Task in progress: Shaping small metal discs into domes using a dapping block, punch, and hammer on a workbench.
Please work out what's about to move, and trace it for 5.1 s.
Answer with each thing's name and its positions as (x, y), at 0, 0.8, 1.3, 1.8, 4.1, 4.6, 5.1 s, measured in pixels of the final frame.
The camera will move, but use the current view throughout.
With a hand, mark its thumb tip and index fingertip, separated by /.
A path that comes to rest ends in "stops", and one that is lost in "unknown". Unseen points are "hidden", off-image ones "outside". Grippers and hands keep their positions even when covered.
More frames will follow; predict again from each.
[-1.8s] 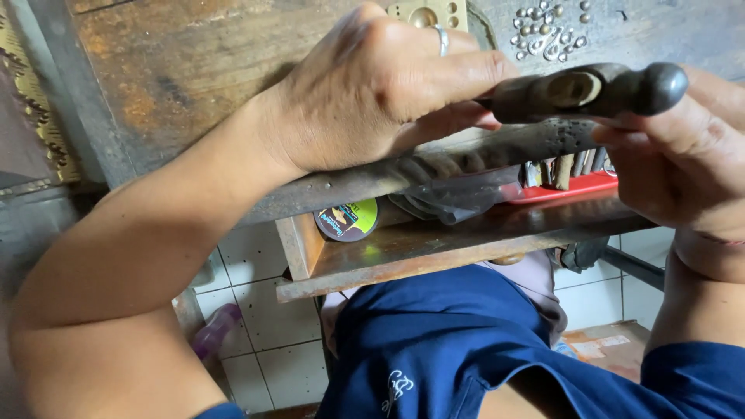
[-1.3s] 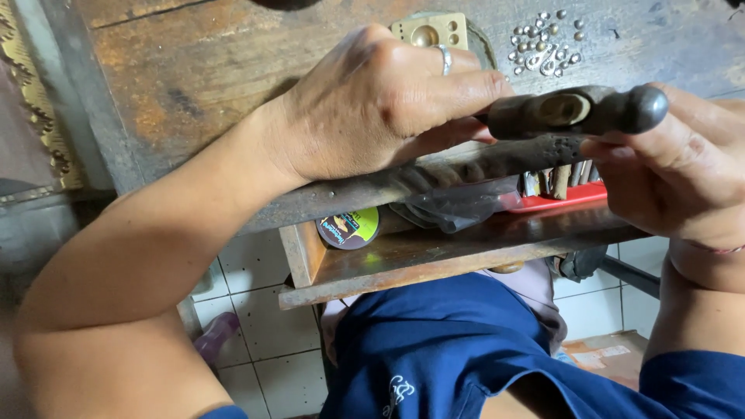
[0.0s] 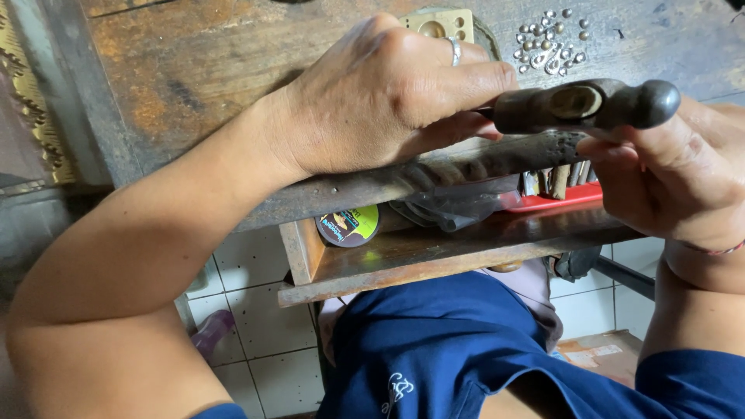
ball-peen hammer: (583, 106) (587, 103) (592, 103) (604, 91) hidden hidden (585, 81)
steel dapping punch: (484, 112) (486, 113) (489, 112) (497, 103) (502, 69) (499, 61) (507, 83)
left hand: (509, 124)/(496, 88) (509, 124)/(503, 86) (512, 119)/(505, 83) (515, 119)/(500, 90) (498, 97)/(464, 73) (498, 91)/(458, 77) (507, 98)/(527, 64)
right hand: (612, 131)/(631, 98) (618, 131)/(634, 99) (623, 130)/(624, 104) (645, 134)/(635, 113) (646, 107)/(638, 123) unknown

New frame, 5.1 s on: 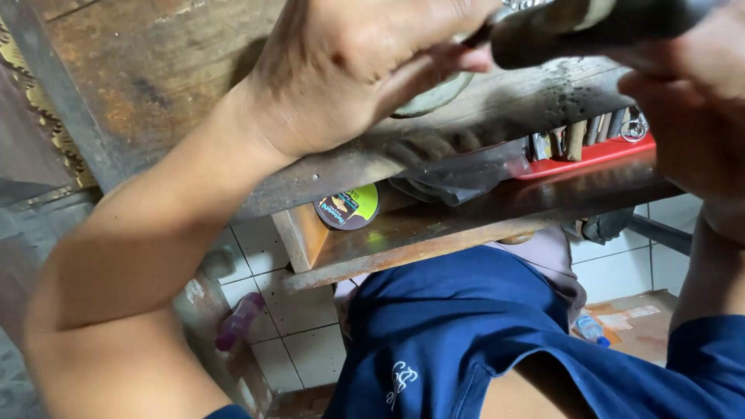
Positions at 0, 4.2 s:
steel dapping punch: (478, 36) (478, 16)
left hand: (479, 54)/(501, 10) (481, 40)/(463, 28)
right hand: (648, 81)/(624, 45) (693, 48)/(640, 67)

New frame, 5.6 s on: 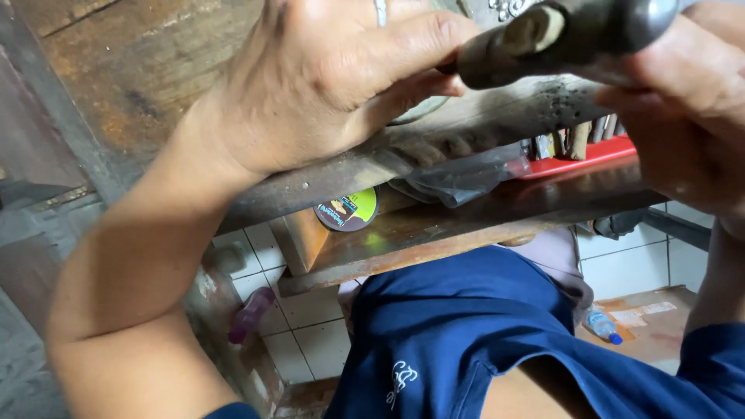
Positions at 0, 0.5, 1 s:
ball-peen hammer: (556, 37) (584, 36) (588, 34)
left hand: (463, 78)/(475, 27) (473, 67)/(483, 41) (484, 72)/(476, 46)
right hand: (634, 100)/(612, 25) (671, 82)/(650, 88) (624, 84)/(616, 23)

